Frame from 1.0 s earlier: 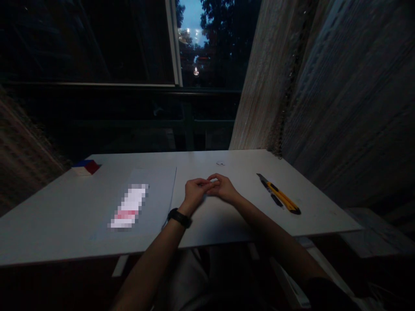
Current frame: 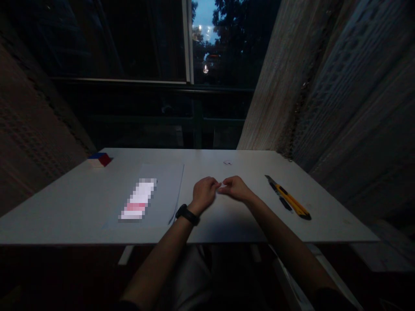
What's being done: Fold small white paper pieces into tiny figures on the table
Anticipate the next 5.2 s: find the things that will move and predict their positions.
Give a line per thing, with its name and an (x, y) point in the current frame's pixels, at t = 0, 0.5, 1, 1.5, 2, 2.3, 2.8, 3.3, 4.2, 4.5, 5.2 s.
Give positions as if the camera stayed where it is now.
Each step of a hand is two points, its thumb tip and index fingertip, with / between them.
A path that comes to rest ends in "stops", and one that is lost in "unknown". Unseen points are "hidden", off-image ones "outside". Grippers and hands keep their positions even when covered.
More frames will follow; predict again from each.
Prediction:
small white folded paper piece: (222, 185) (221, 188) (222, 188) (218, 184) (213, 180) (211, 179) (213, 175) stops
left hand: (219, 184)/(219, 187) (220, 186)/(218, 190) (222, 186)/(213, 193) (218, 179)/(215, 188) (213, 172)/(212, 188) (212, 169)/(212, 182) (213, 168)/(214, 181) (210, 170)/(214, 181) (212, 170)/(210, 171) (216, 172)/(212, 170) (215, 177)/(213, 174)
right hand: (218, 192)/(223, 191) (218, 193)/(227, 193) (220, 192)/(224, 194) (220, 181)/(219, 192) (215, 175)/(216, 187) (212, 172)/(214, 181) (213, 170)/(214, 181) (213, 171)/(214, 181) (217, 167)/(213, 174) (216, 168)/(210, 171) (217, 174)/(211, 172)

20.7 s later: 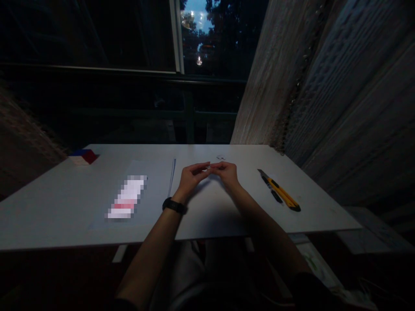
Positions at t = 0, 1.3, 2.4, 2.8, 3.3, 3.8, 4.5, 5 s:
small white folded paper piece: (209, 168) (209, 168) (210, 169) (211, 170) (209, 176) stops
left hand: (211, 173)/(209, 164) (208, 168)/(206, 167) (208, 169)/(208, 169) (210, 170)/(209, 171) (208, 172)/(203, 181) (208, 171)/(203, 179) stops
right hand: (208, 170)/(211, 167) (208, 170)/(211, 166) (207, 173)/(211, 167) (208, 172)/(212, 166) (206, 177)/(207, 170) (206, 177)/(207, 169) (207, 170)/(211, 175) (213, 161)/(213, 175)

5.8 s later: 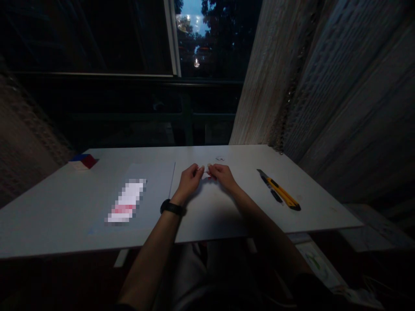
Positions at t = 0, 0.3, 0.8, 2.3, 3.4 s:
left hand: (204, 169)/(200, 177) (205, 169)/(201, 177) (205, 171)/(203, 177) (209, 172)/(209, 175) (209, 181)/(207, 185)
right hand: (208, 166)/(210, 175) (207, 171)/(212, 174) (204, 179)/(206, 177) (206, 176)/(209, 178) (208, 187)/(207, 178)

